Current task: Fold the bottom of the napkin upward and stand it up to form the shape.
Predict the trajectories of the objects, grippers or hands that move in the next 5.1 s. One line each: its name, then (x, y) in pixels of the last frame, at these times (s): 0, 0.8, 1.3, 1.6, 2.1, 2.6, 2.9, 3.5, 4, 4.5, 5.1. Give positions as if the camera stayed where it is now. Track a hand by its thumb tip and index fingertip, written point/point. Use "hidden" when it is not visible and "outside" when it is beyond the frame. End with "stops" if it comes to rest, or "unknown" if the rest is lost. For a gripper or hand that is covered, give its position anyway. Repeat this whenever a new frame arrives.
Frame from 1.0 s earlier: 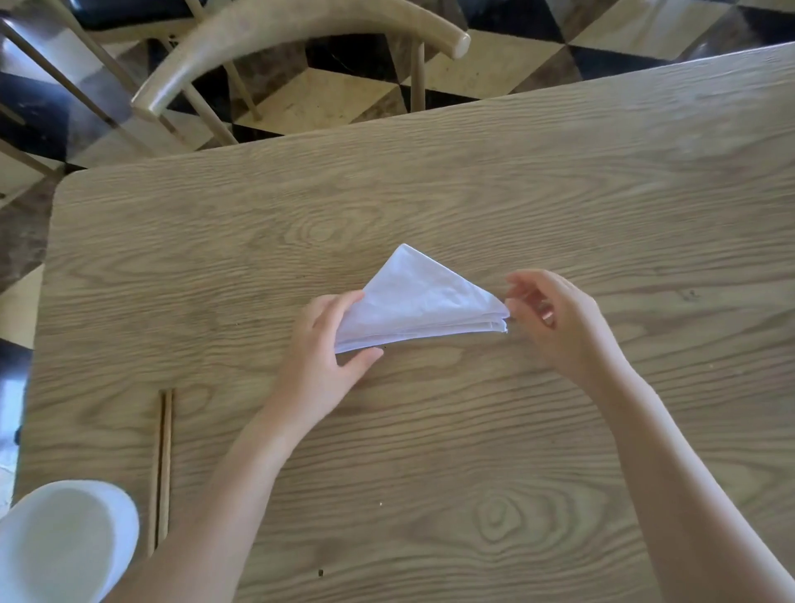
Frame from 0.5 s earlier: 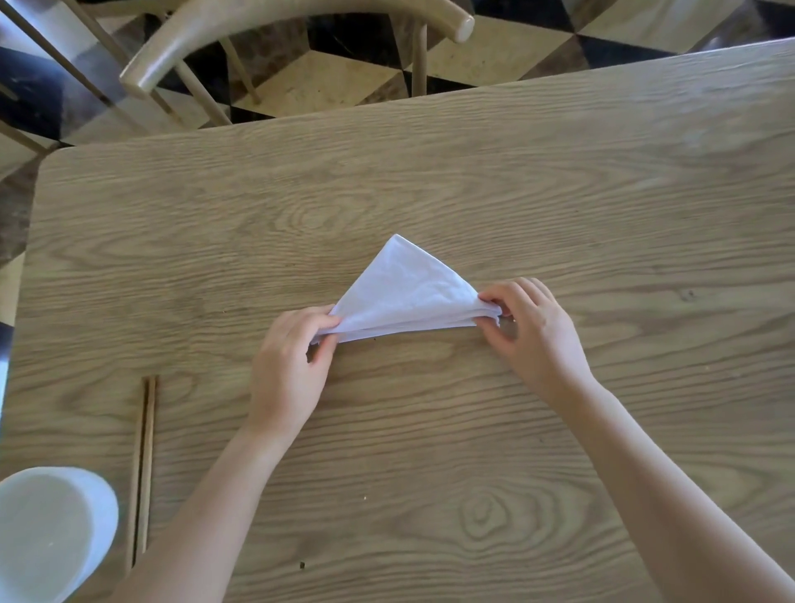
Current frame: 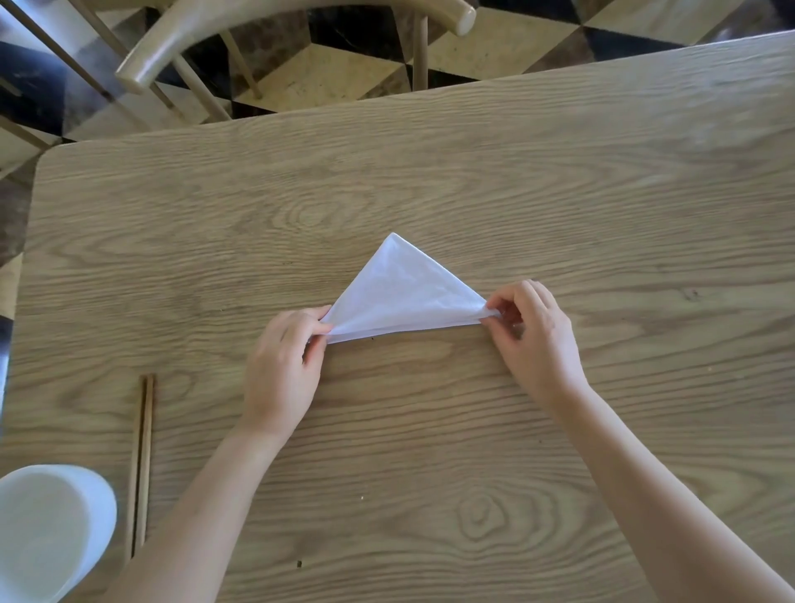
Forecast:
white folded cloth napkin: (400, 295) (400, 297) (404, 334) (403, 336) (404, 343) (405, 341) (404, 336) (401, 304) (374, 312) (329, 320) (149, 353)
left hand: (317, 335)/(324, 331) (342, 326)/(338, 294) (335, 351)/(334, 343) (334, 350)/(331, 342) (332, 348)/(333, 342) (334, 350)/(331, 344) (336, 348)/(333, 341) (346, 342)/(350, 341) (306, 376)/(330, 349) (271, 277)/(266, 331) (55, 461)/(94, 432)
right hand: (491, 317)/(492, 311) (474, 332)/(473, 295) (465, 342)/(484, 336) (494, 331)/(490, 310) (470, 344)/(475, 318) (471, 337)/(477, 331) (493, 335)/(498, 331) (464, 321)/(467, 331) (462, 319)/(451, 319) (440, 281)/(433, 297) (304, 339)/(286, 358)

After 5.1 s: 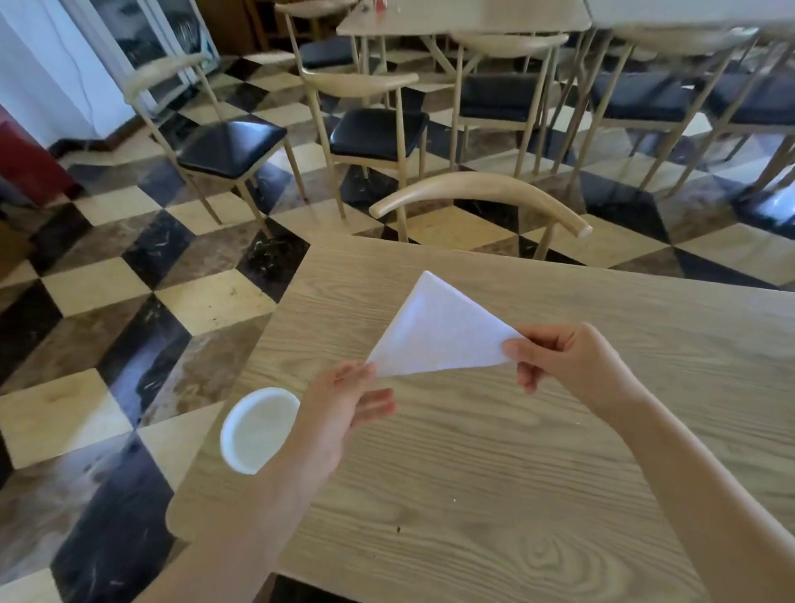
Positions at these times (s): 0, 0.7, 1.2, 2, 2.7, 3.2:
white folded cloth napkin: (437, 333) (336, 401) (356, 434) (364, 437) stops
left hand: (378, 364)/(378, 364) (322, 441)/(334, 414) (339, 493)/(335, 462) (336, 519)/(325, 500) (346, 527)/(334, 519) (340, 523)/(330, 503)
right hand: (507, 347)/(498, 352) (376, 432)/(375, 399) (378, 424)/(367, 410) (416, 395)/(413, 398) (367, 387)/(362, 389) (427, 397)/(438, 395)

